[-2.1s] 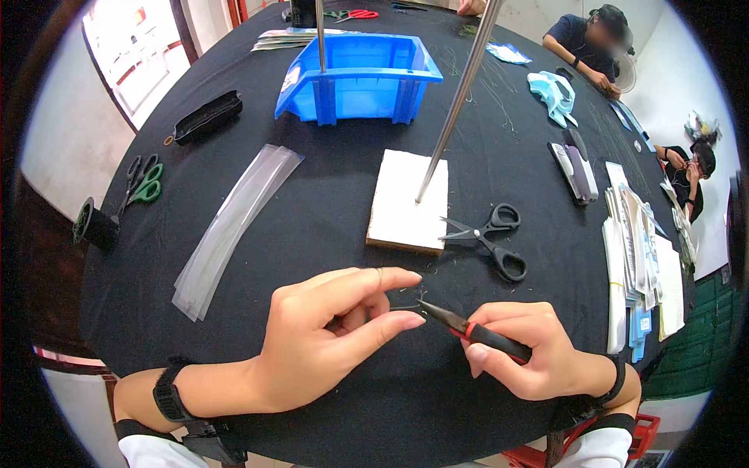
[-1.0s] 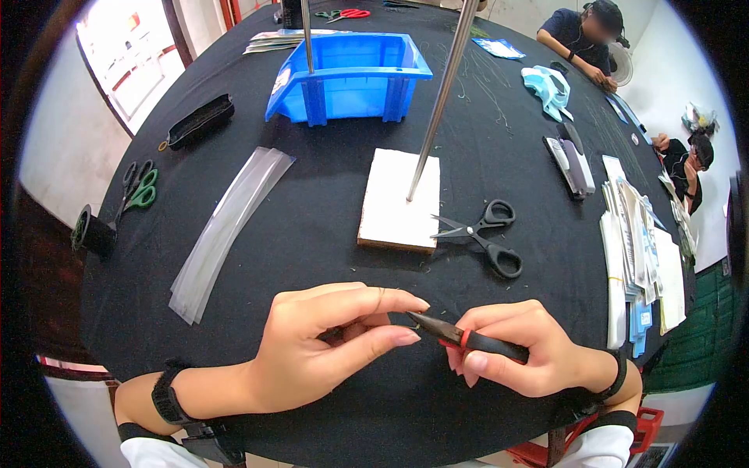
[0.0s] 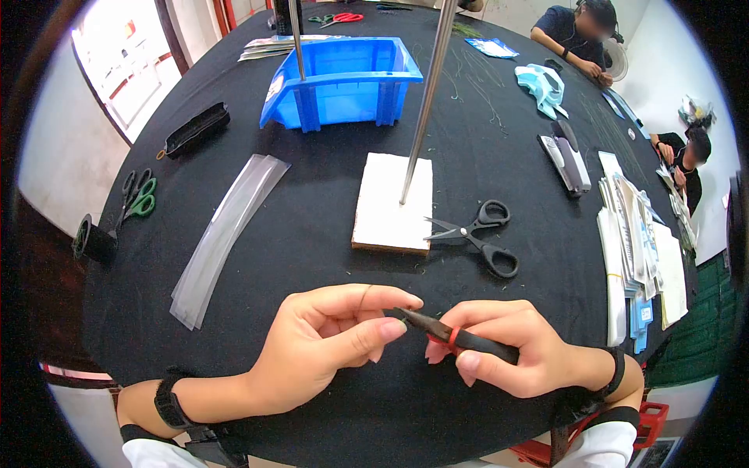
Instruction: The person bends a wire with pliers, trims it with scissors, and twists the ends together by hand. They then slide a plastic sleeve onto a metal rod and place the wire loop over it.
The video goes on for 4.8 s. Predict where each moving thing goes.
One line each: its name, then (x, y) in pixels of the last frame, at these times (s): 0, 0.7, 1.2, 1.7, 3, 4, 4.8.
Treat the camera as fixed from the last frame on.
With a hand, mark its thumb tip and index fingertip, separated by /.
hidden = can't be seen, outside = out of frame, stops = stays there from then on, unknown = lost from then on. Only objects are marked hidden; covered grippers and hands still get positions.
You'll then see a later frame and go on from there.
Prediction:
red-handled needle-nose pliers: (453, 336) (456, 332) (449, 328) (444, 329) (449, 316) (463, 320) (460, 318)
left hand: (396, 326)/(407, 303) (395, 314)/(397, 297) (392, 320)/(394, 306) (389, 314)/(389, 306) (378, 301)/(382, 301) (386, 315)/(392, 313) (386, 317)/(398, 317)
right hand: (460, 364)/(466, 377) (452, 359)/(454, 346) (444, 360)/(449, 342) (438, 359)/(452, 339) (440, 352)/(451, 323) (444, 351)/(464, 331) (448, 345)/(465, 334)

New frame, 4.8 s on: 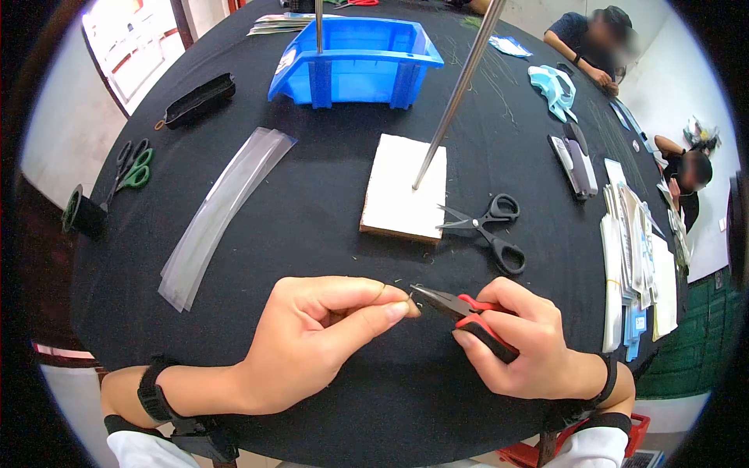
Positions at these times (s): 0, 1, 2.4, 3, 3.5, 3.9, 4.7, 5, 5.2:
left hand: (399, 308)/(409, 308) (401, 309)/(406, 308) (384, 304)/(389, 298) (395, 309)/(399, 303) (393, 308)/(396, 305) (390, 304)/(394, 305) (403, 313)/(404, 316) (403, 317)/(406, 317) (398, 303)/(402, 308)
right hand: (457, 340)/(474, 329) (455, 336)/(484, 323) (458, 348)/(459, 331) (450, 354)/(458, 337) (459, 357)/(458, 340) (460, 337)/(468, 313) (456, 347)/(467, 331) (458, 343)/(468, 327) (457, 339)/(473, 325)

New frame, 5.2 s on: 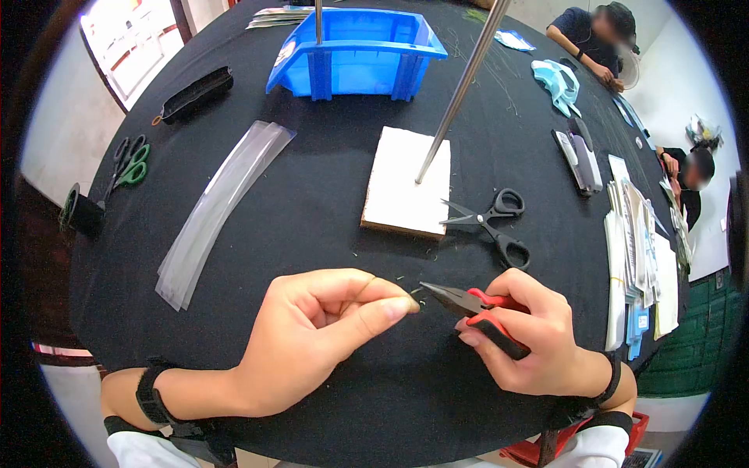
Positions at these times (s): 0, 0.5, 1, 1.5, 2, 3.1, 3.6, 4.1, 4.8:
red-handled needle-nose pliers: (482, 309) (479, 311) (472, 323) (469, 336) (468, 334) (478, 314) (486, 317) (480, 337) (475, 297)
thin green wire: (411, 295) (400, 286) (406, 302) (410, 307) (417, 310) (410, 304) (435, 347) (434, 349) (400, 283)
left hand: (402, 303)/(405, 308) (388, 290)/(394, 289) (397, 311)/(397, 305) (401, 321)/(399, 317) (397, 325)/(396, 317) (393, 311)/(395, 309) (420, 356)/(426, 345) (418, 358)/(418, 344) (385, 291)/(393, 294)
right hand: (462, 339)/(477, 324) (463, 347)/(471, 325) (453, 360)/(459, 335) (456, 369)/(462, 359) (470, 365)/(458, 386) (471, 351)/(452, 340) (449, 365)/(451, 335) (457, 352)/(469, 339) (463, 330)/(466, 292)

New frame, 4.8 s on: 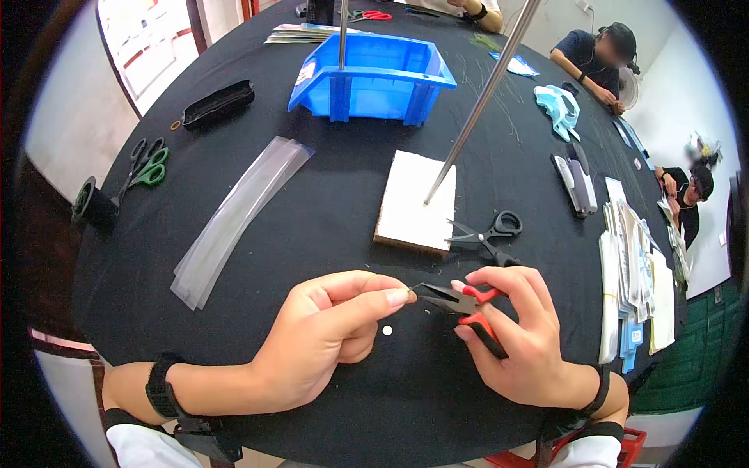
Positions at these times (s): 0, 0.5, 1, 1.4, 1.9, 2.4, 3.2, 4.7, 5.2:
red-handled needle-nose pliers: (475, 305) (478, 304) (475, 304) (467, 318) (475, 304) (473, 309) (476, 307) (475, 305) (470, 310)
left hand: (397, 295)/(404, 299) (402, 299)/(409, 304) (401, 296)/(407, 305) (401, 302)/(408, 303) (399, 297)/(407, 303) (402, 299)/(408, 306) (393, 308)/(402, 298) (390, 304)/(392, 294) (390, 310)/(389, 304)
right hand: (464, 336)/(467, 301) (466, 333)/(471, 295) (462, 333)/(470, 300) (468, 339)/(464, 311) (466, 332)/(477, 307) (464, 335)/(474, 313) stops

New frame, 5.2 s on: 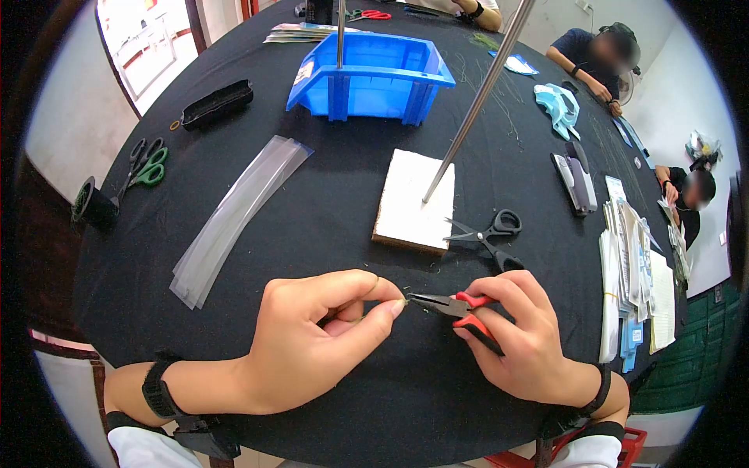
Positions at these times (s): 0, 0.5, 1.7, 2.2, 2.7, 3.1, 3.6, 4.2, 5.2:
red-handled needle-nose pliers: (469, 309) (465, 330) (462, 319) (470, 325) (470, 321) (471, 318) (470, 315) (443, 340) (444, 342)
thin green wire: (405, 300) (407, 305) (402, 310) (406, 309) (410, 306) (410, 307) (406, 296) (420, 322) (436, 344)
left hand: (388, 309)/(387, 303) (394, 314)/(392, 308) (397, 319)/(396, 317) (397, 317)/(394, 317) (400, 314)/(400, 313) (397, 318)/(398, 317) (394, 303)/(388, 299) (408, 331)/(404, 327) (428, 349)/(425, 343)
right hand: (464, 337)/(473, 312) (451, 359)/(455, 341) (458, 344)/(469, 321) (452, 353)/(477, 340) (455, 346)/(479, 341) (455, 343)/(475, 338) (456, 342)/(472, 331) (451, 353)/(466, 324) (448, 349)/(452, 339)

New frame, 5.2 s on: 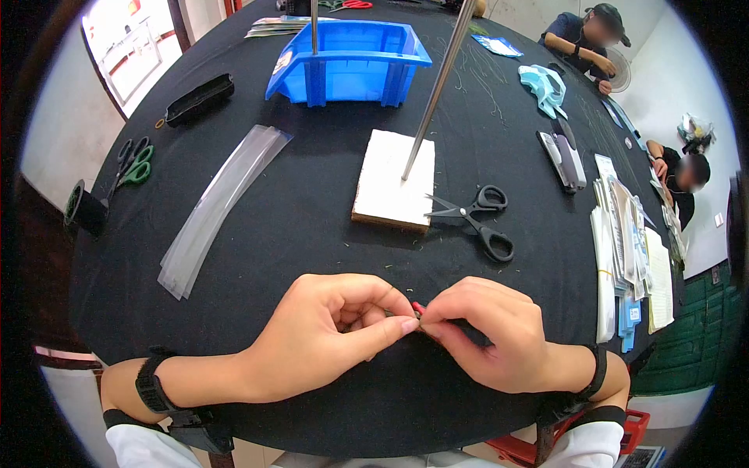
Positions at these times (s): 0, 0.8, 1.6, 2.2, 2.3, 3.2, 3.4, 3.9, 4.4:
black scissors: (469, 213) (468, 208) (451, 293) (447, 298) (447, 299) (443, 297) (444, 289) (452, 240) (463, 255)
thin green wire: (419, 322) (386, 267) (380, 255) (379, 254) (379, 253) (374, 250) (377, 256) (400, 278) (412, 291)
left hand: (410, 327)/(408, 321) (375, 267)/(374, 268) (365, 254)/(366, 256) (363, 255)/(368, 255) (362, 257)/(369, 254) (361, 252)/(368, 250) (361, 251)/(366, 252) (380, 281)/(378, 276) (409, 293)/(408, 291)
right hand: (432, 327)/(434, 315) (500, 244)/(503, 204) (471, 338)/(459, 309) (466, 339)/(461, 317) (466, 336)/(461, 316) (461, 332)/(458, 321) (462, 326)/(457, 318) (486, 255)/(496, 232) (427, 304)/(431, 291)

